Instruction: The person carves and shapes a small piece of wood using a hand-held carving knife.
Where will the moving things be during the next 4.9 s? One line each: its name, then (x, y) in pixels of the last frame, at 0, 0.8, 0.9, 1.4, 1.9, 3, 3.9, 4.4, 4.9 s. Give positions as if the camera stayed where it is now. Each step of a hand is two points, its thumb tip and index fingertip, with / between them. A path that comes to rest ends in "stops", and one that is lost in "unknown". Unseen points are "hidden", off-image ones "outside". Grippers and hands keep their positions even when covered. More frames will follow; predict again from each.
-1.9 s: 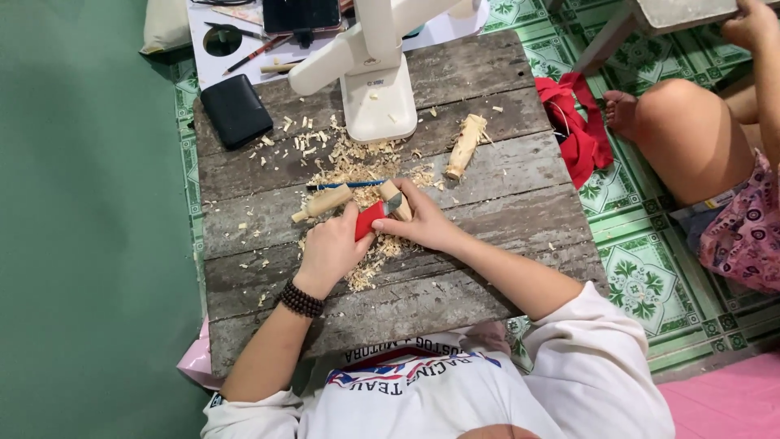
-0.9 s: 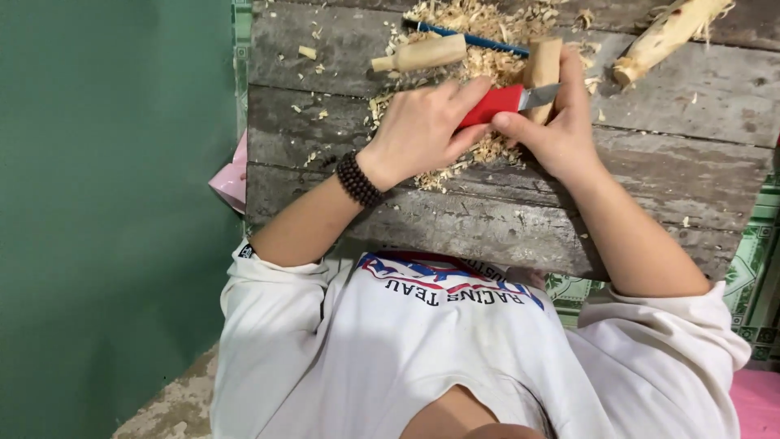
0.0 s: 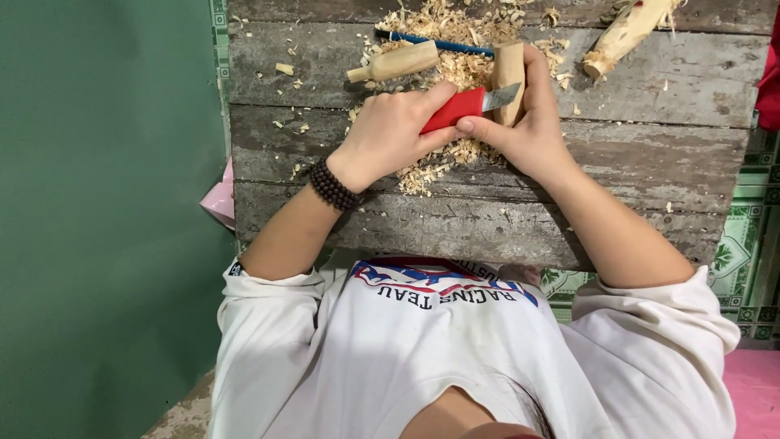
red-handled carving knife: (462, 107) (459, 99) (458, 92) (460, 99) (458, 104) (461, 108) (431, 64) (459, 78) (468, 70)
left hand: (457, 128)/(445, 95) (458, 123)/(441, 97) (460, 119)/(439, 93) (452, 125)/(437, 97) (456, 131)/(440, 101) (461, 132)/(446, 100) (466, 80)/(441, 65) (473, 101)/(474, 60) (470, 97)/(468, 58)
right hand: (461, 124)/(503, 50) (461, 109)/(501, 39) (463, 106)/(501, 42) (459, 114)/(498, 41) (464, 116)/(503, 40) (456, 127)/(498, 50) (487, 80)/(509, 39) (481, 77)/(489, 43) (480, 82)/(484, 50)

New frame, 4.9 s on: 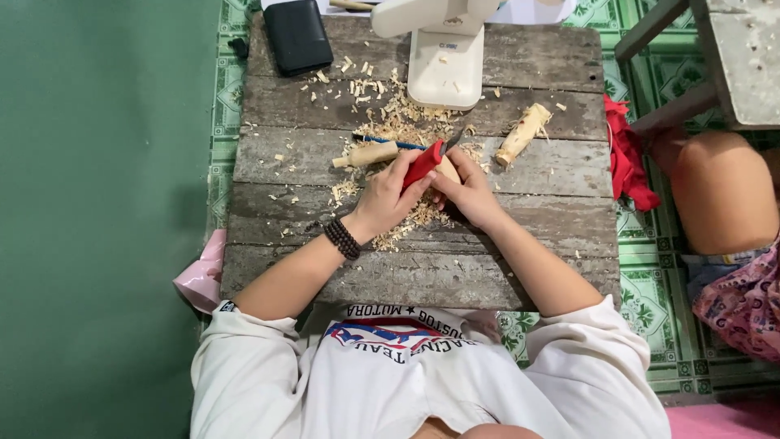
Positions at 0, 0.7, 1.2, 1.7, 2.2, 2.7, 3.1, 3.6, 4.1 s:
red-handled carving knife: (425, 162) (417, 173) (420, 175) (426, 184) (422, 175) (423, 185) stops
left hand: (429, 179)/(424, 156) (419, 188)/(411, 163) (418, 187)/(409, 161) (421, 194)/(417, 167) (422, 188)/(399, 164) (416, 197)/(405, 176) (420, 194)/(399, 173) (413, 198)/(396, 175) (418, 198)/(403, 178)
right hand: (433, 173)/(433, 154) (454, 164)/(441, 154) (465, 158)/(445, 167) (431, 190)/(458, 141) (430, 178)/(444, 148) (418, 196)/(447, 144) (412, 190)/(442, 139) stops

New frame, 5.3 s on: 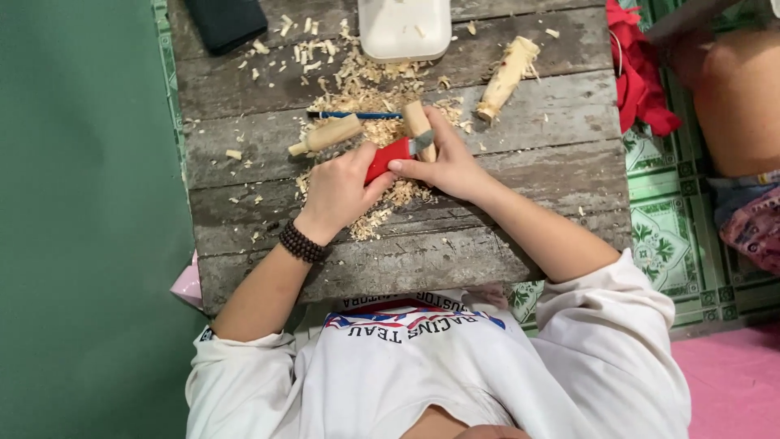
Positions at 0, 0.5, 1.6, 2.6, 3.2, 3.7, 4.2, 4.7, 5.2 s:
right hand: (388, 166)/(403, 117) (386, 170)/(399, 109) (390, 163)/(396, 119) (392, 170)/(399, 117) (393, 151)/(403, 112) (395, 161)/(411, 105) (386, 179)/(408, 111) (390, 152)/(403, 111) (389, 154)/(402, 117)

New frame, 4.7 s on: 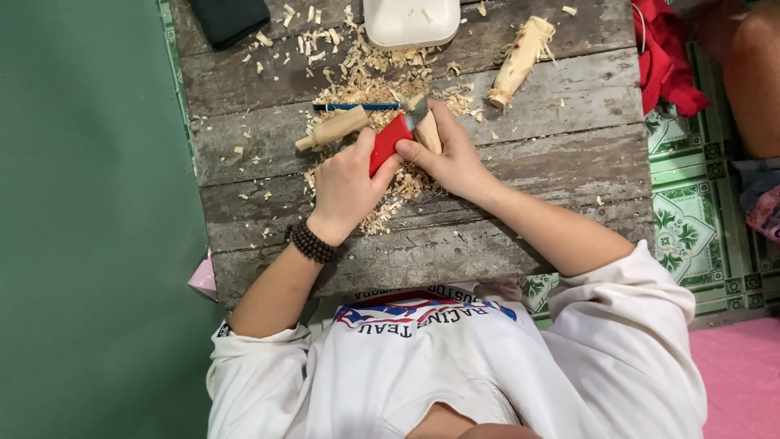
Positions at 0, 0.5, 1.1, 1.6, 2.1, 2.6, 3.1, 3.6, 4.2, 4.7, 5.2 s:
red-handled carving knife: (391, 138) (391, 139) (394, 151) (391, 146) (394, 143) (397, 142) (400, 151) (395, 158) (398, 154) (397, 151) (394, 157)
left hand: (396, 157)/(374, 148) (397, 157)/(375, 149) (399, 166)/(380, 156) (396, 163)/(378, 148) (399, 163)/(378, 152) (399, 156)/(375, 130) (402, 167)/(376, 146) (400, 172)/(373, 154) (400, 169)/(379, 153) (403, 159)/(374, 148) (395, 171)/(375, 163)
right hand: (395, 145)/(408, 102) (394, 148)/(407, 109) (399, 164)/(409, 108) (400, 158)/(406, 113) (398, 149)/(409, 105) (402, 141)/(412, 114) (406, 162)/(417, 109) (408, 172)/(416, 114) (405, 167)/(415, 113) (405, 161)/(413, 110) (401, 169)/(414, 95)

